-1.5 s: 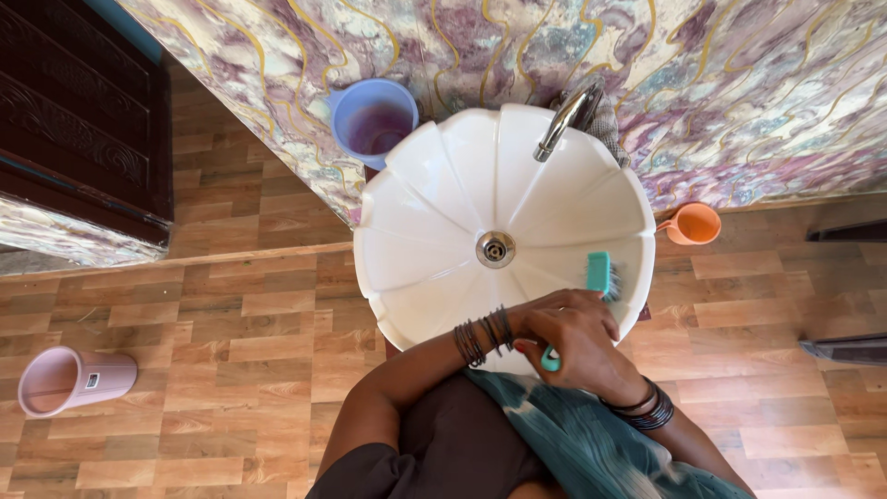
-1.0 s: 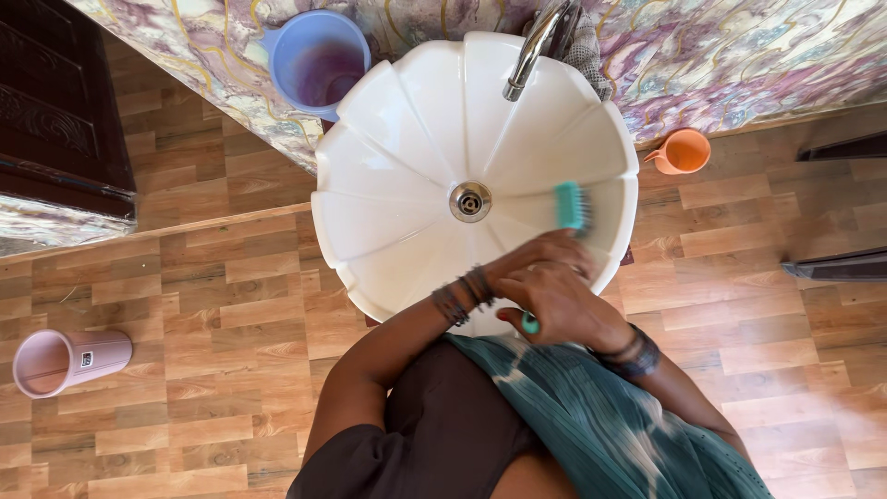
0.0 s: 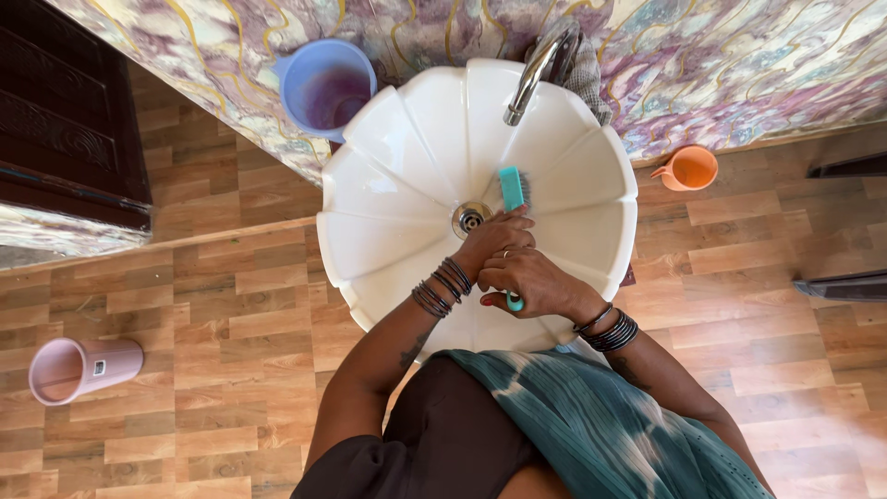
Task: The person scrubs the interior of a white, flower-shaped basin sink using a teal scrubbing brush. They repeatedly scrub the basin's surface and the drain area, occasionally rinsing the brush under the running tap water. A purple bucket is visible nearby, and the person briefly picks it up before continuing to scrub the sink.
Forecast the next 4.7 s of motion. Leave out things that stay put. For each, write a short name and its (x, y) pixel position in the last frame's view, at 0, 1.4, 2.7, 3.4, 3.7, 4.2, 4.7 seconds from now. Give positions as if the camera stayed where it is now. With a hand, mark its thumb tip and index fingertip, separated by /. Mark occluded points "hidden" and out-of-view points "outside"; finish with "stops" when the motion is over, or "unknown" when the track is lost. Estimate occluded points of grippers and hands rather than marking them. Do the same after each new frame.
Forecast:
teal scrubbing brush: (513, 193) (454, 176) (463, 155) (463, 139) (467, 163) (464, 142) (485, 140)
left hand: (523, 251)/(525, 251) (471, 233)/(476, 228) (483, 211)/(480, 208) (482, 203)/(480, 198) (489, 218)/(487, 213) (488, 209)/(486, 199) (498, 210)/(497, 201)
right hand: (486, 302)/(496, 291) (448, 291)/(453, 280) (447, 267)/(455, 258) (451, 264)/(454, 257) (449, 269)/(458, 262) (447, 265)/(455, 256) (450, 263)/(462, 255)

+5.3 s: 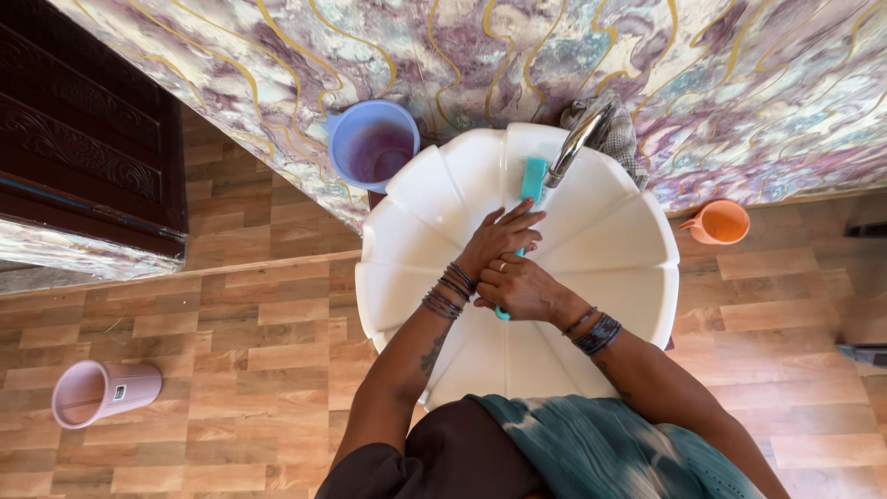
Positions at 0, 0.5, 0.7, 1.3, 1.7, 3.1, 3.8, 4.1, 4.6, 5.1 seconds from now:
teal scrubbing brush: (532, 184) (522, 185) (518, 208) (530, 217) (524, 161) (562, 236) (572, 231) (556, 194) (592, 251) (533, 307)
left hand: (530, 251)/(532, 245) (524, 249)/(526, 242) (523, 266)/(526, 262) (526, 273)/(534, 270) (525, 229)/(527, 219) (546, 285)/(553, 285) (546, 282)/(556, 281) (545, 252)/(553, 244) (588, 311)/(589, 303) (588, 361)/(576, 355)
right hand: (478, 306)/(493, 297) (477, 304)/(491, 295) (480, 315)/(493, 305) (485, 316)/(498, 308) (499, 286)/(495, 279) (482, 328)/(507, 318) (475, 315)/(500, 306) (477, 294)/(495, 288) (524, 365)/(533, 353) (572, 444)/(567, 408)

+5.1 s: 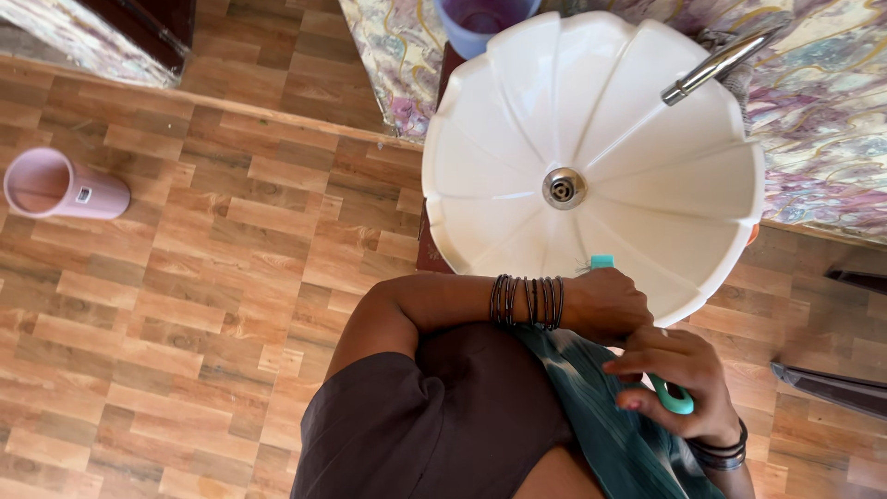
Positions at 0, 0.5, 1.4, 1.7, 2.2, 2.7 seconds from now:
teal scrubbing brush: (603, 263) (616, 291) (543, 213) (528, 239) (525, 214) (514, 211)
left hand: (626, 336)/(614, 325) (615, 311)/(610, 297) (582, 272)/(583, 240) (595, 298)/(585, 279) (571, 269)/(562, 257) (565, 264)/(562, 243)
right hand: (619, 408)/(619, 372) (659, 275)/(618, 286) (565, 232)/(546, 242) (577, 306)/(566, 309) (543, 276)/(540, 278) (513, 283)/(518, 285)

